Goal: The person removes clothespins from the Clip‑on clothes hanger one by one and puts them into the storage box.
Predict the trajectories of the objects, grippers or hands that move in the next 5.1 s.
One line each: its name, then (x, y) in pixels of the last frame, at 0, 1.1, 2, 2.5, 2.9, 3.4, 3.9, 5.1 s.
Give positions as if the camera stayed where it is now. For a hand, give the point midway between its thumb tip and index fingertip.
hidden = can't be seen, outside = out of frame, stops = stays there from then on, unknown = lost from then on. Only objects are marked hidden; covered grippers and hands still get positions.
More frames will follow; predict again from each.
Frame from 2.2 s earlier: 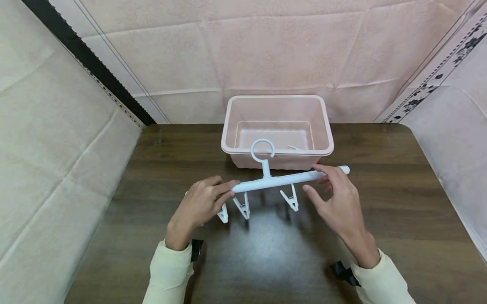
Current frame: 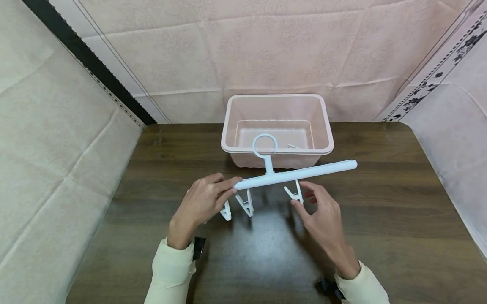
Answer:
white clothespin: (295, 194) (301, 195) (306, 194) (307, 192) (309, 192) (312, 192) (311, 193) (314, 189)
right hand: (294, 193) (299, 193) (305, 193) (306, 192) (306, 191) (310, 192) (309, 194) (315, 189)

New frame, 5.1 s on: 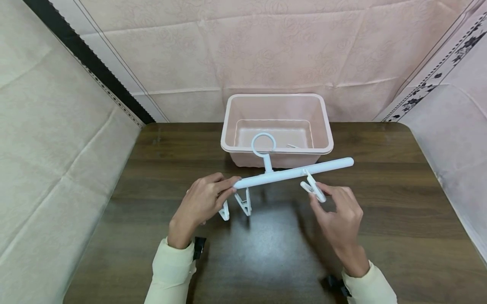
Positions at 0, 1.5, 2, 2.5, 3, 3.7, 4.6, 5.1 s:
white clothespin: (314, 189) (324, 134) (316, 131) (309, 132) (291, 137) (264, 144) stops
right hand: (315, 189) (324, 135) (317, 132) (312, 132) (309, 132) (306, 133) (303, 154) (306, 167)

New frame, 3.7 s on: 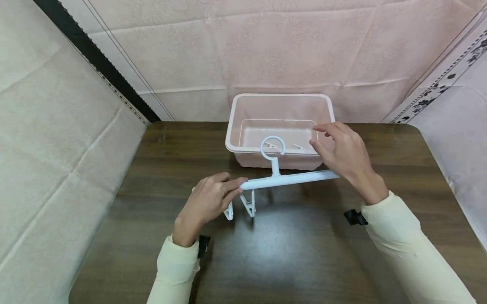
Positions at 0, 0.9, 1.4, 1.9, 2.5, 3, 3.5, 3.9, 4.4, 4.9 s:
light blue clip hanger: (276, 181) (275, 183) (276, 186) (277, 189) (279, 192) (281, 193) (282, 192) (284, 193) (286, 193) (291, 190)
left hand: (243, 187) (241, 189) (242, 190) (242, 193) (243, 193) (245, 193) (245, 192) (243, 194) (232, 189) (215, 186)
right hand: (312, 134) (309, 156) (311, 169) (309, 180) (305, 188) (307, 195) (308, 195) (311, 197) (313, 197) (318, 195)

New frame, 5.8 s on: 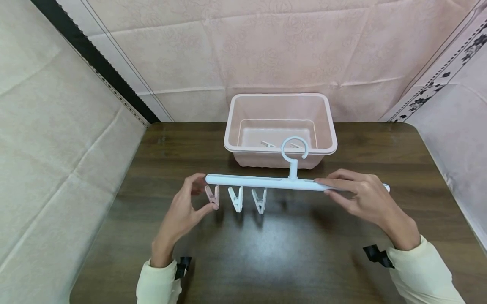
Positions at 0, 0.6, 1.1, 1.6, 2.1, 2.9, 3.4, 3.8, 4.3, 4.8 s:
pink clothespin: (213, 198) (212, 194) (212, 193) (216, 194) (218, 193) (219, 190) (217, 189) (216, 187) stops

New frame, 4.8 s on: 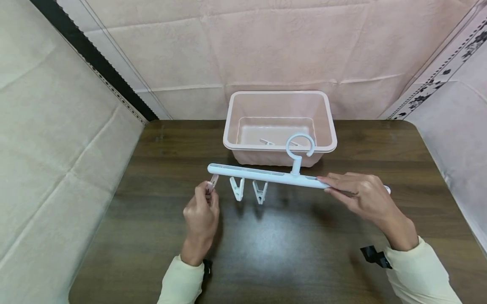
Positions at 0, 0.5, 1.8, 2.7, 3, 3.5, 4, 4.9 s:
light blue clip hanger: (294, 179) (294, 178) (298, 172) (300, 178) (301, 180) (301, 181) (300, 182) (304, 182)
pink clothespin: (212, 183) (215, 180) (210, 178) (216, 151) (225, 144) (234, 132) (239, 129) (250, 137)
white clothespin: (237, 189) (241, 190) (245, 180) (247, 188) (248, 192) (248, 192) (248, 193) (253, 192)
left hand: (207, 188) (211, 185) (203, 184) (210, 153) (217, 145) (226, 132) (232, 130) (238, 130)
right hand: (321, 187) (320, 185) (324, 180) (326, 185) (326, 187) (327, 188) (325, 188) (330, 189)

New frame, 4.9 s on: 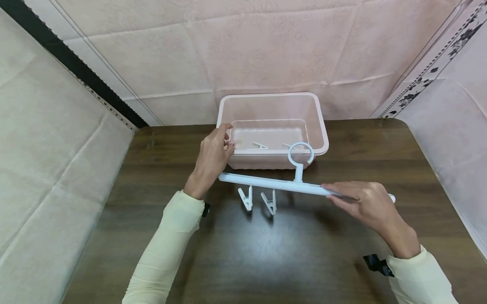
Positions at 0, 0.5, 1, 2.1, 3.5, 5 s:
white clothespin: (247, 199) (244, 200) (243, 197) (242, 190) (241, 183) (234, 184)
left hand: (229, 135) (229, 137) (229, 141) (223, 169) (239, 182) (231, 186)

